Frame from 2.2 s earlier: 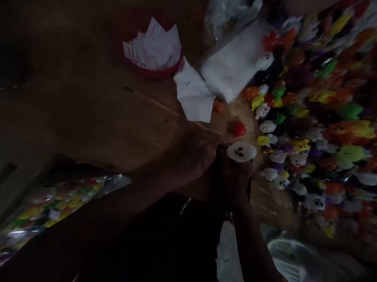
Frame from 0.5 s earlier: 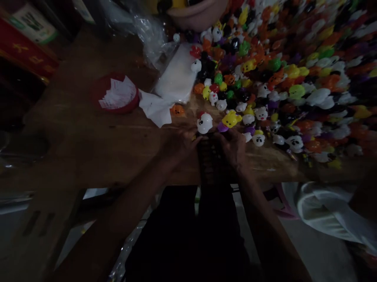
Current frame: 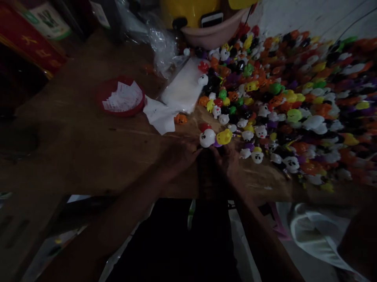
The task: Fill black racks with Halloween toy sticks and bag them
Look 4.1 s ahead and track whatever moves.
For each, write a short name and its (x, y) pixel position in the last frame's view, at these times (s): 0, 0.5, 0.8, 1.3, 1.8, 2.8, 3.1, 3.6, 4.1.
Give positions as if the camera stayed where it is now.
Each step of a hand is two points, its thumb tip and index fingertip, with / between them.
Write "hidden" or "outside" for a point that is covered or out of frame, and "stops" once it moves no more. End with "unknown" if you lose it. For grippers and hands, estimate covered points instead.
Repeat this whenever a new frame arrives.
black plastic rack: (211, 174) (212, 176) (211, 177) (215, 183) (214, 176) (216, 178) (212, 176) (211, 180) (213, 180)
white ghost toy stick with black base: hidden hidden hidden hidden hidden hidden (259, 139) (246, 142) (248, 146)
left hand: (201, 148)/(202, 142) (201, 149)/(204, 145) (199, 149)/(196, 149) (203, 151)/(197, 151) (202, 147)/(194, 152) (202, 150)/(197, 148) (202, 151)/(200, 146) stops
right hand: (210, 143)/(211, 142) (209, 148)/(205, 151) (211, 148)/(207, 145) (287, 144)/(281, 140) (276, 127)/(282, 121) unknown

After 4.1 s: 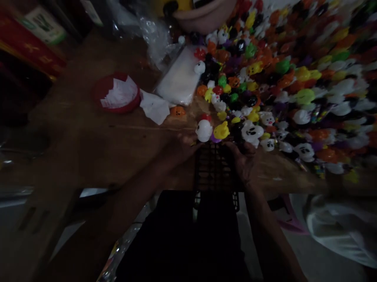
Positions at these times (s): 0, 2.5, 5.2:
black plastic rack: (215, 172) (215, 171) (223, 165)
white ghost toy stick with black base: (252, 133) (235, 126) (235, 126)
right hand: (226, 140)/(227, 143) (248, 150)/(252, 152) (298, 102)/(304, 97)

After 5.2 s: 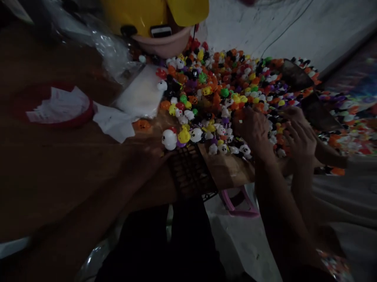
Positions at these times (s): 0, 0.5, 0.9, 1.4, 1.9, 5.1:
orange pumpkin toy stick: hidden (199, 155) (202, 147) (208, 144) (185, 145) (183, 151)
left hand: (174, 151)/(170, 149) (174, 151)/(171, 148) (175, 152)/(165, 152) (168, 153)/(169, 150) (168, 152)/(171, 148) (176, 160)/(171, 149)
right hand: (237, 117)/(241, 113) (201, 161)/(201, 152) (212, 161)/(208, 154) (204, 160)/(205, 156) (171, 157)/(175, 159) (221, 135)/(231, 128)

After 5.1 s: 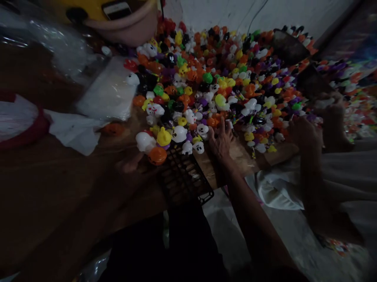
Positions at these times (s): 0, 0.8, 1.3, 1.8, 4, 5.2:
white toy stick with orange base: hidden (215, 116) (194, 93) (182, 149) (162, 154) (162, 154)
right hand: (208, 126)/(220, 117) (206, 117)/(202, 116) (192, 106)/(195, 108) (177, 160)/(181, 156) unknown

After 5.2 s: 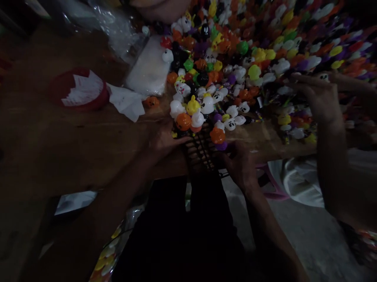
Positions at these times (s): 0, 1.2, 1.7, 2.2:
orange pumpkin toy stick with purple base: (218, 136) (226, 121) (222, 122) (208, 122)
right hand: (216, 151)/(222, 151) (209, 135)/(208, 130) (207, 132)/(206, 133) (204, 136)/(200, 136)

